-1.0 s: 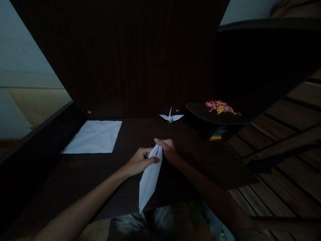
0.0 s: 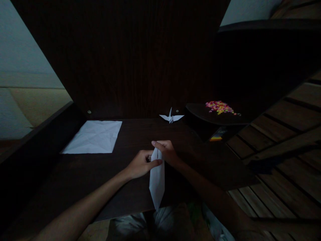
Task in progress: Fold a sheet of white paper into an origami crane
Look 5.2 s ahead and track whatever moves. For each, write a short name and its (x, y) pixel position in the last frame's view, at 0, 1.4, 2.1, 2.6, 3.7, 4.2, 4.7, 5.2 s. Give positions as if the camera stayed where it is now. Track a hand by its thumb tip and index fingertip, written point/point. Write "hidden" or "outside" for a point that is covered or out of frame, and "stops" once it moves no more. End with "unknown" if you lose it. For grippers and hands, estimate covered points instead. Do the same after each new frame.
partly folded white paper: (157, 176) (152, 148) (149, 141) (149, 137) (145, 136) stops
left hand: (161, 162)/(159, 164) (153, 145)/(149, 146) (150, 144)/(149, 143) (151, 145)/(149, 135) (149, 143)/(146, 135) (149, 143)/(146, 136) (150, 145)/(148, 138) (149, 143)/(146, 136)
right hand: (153, 142)/(160, 151) (155, 138)/(156, 143) (152, 144)/(154, 140) (151, 145)/(152, 142) (148, 153)/(149, 144) (148, 154)/(149, 144) (147, 157)/(150, 146) (148, 155)/(150, 142)

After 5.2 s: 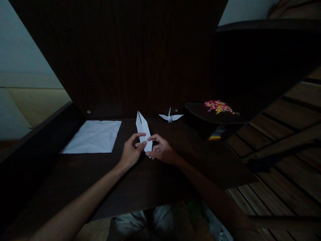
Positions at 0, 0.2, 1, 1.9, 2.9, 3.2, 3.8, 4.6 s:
partly folded white paper: (144, 135) (145, 135) (148, 138) (148, 143) stops
left hand: (148, 142)/(145, 135) (148, 142)/(145, 136) (149, 143)/(143, 141) (146, 140)/(145, 144) (150, 142)/(146, 143) (149, 142)/(144, 139) (149, 141)/(146, 140) (148, 140)/(147, 141)
right hand: (147, 154)/(149, 141) (152, 141)/(155, 134) (149, 146)/(151, 140) (150, 146)/(153, 139) (149, 144)/(151, 146) (150, 143)/(152, 144) stops

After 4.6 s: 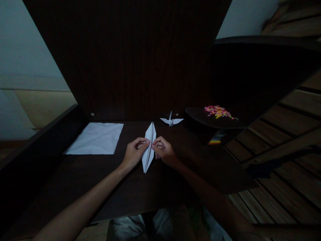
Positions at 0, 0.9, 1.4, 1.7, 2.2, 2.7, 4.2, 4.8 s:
left hand: (151, 143)/(149, 143) (148, 143)/(149, 143) (149, 145)/(149, 145) (150, 145)/(149, 146) (148, 144)/(149, 144) (148, 143)/(149, 144) (149, 142)/(145, 136) (148, 145)/(149, 142)
right hand: (152, 146)/(155, 146) (151, 148)/(153, 147) (150, 151)/(152, 149) (150, 151)/(151, 150) (150, 150)/(151, 149) (150, 150)/(152, 149) (152, 147)/(156, 139) (155, 145)/(153, 144)

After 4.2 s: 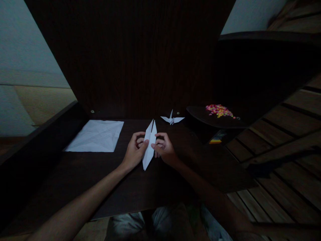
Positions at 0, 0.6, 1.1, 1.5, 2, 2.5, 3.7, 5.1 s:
left hand: (149, 141)/(145, 134) (149, 143)/(149, 141) (147, 147)/(150, 139) (149, 143)/(149, 139) (150, 140)/(150, 141) (153, 148)/(151, 142) (154, 145)/(151, 146) (152, 143)/(146, 139)
right hand: (152, 145)/(156, 138) (155, 144)/(154, 143) (158, 143)/(154, 140) (159, 142)/(155, 140) (157, 141)/(155, 141) (156, 145)/(156, 141) (154, 143)/(157, 145) (154, 143)/(159, 139)

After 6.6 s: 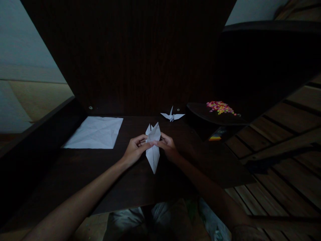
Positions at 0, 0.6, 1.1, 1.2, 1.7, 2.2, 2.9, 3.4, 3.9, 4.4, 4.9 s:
left hand: (155, 144)/(152, 144) (155, 146)/(153, 145) (156, 147)/(155, 144) (157, 148)/(156, 144) (151, 140)/(156, 142) (156, 146)/(157, 140) (153, 141)/(153, 137) (149, 138)/(150, 132) (152, 140)/(152, 135) (152, 140)/(153, 134) (151, 142)/(152, 131)
right hand: (153, 142)/(154, 140) (153, 144)/(152, 137) (152, 144)/(152, 141) (152, 145)/(152, 142) (154, 141)/(150, 139) (155, 140)/(151, 137) (154, 142)/(150, 136) (154, 139)/(156, 125) (152, 143)/(150, 134) stops

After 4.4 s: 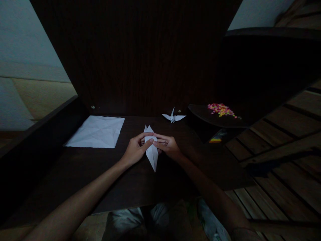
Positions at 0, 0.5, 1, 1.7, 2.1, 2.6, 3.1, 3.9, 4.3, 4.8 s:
partly folded white paper: (151, 147) (150, 143) (153, 141) (152, 141) (153, 146) (152, 142) (152, 142) (152, 142) (154, 141) (156, 139)
left hand: (153, 140)/(154, 135) (153, 142)/(153, 132) (152, 140)/(152, 134) (152, 143)/(155, 139) (152, 141)/(153, 140) (155, 144)/(155, 143) (156, 145)/(156, 145) (155, 142)/(158, 137) (154, 141)/(156, 136) (154, 142)/(154, 132)
right hand: (154, 143)/(151, 134) (153, 144)/(152, 133) (156, 140)/(155, 134) (155, 141)/(154, 138) (156, 141)/(154, 140) (159, 139)/(157, 140) (157, 139)/(157, 142) (158, 136)/(158, 141) (159, 135)/(158, 140) (162, 132)/(159, 140)

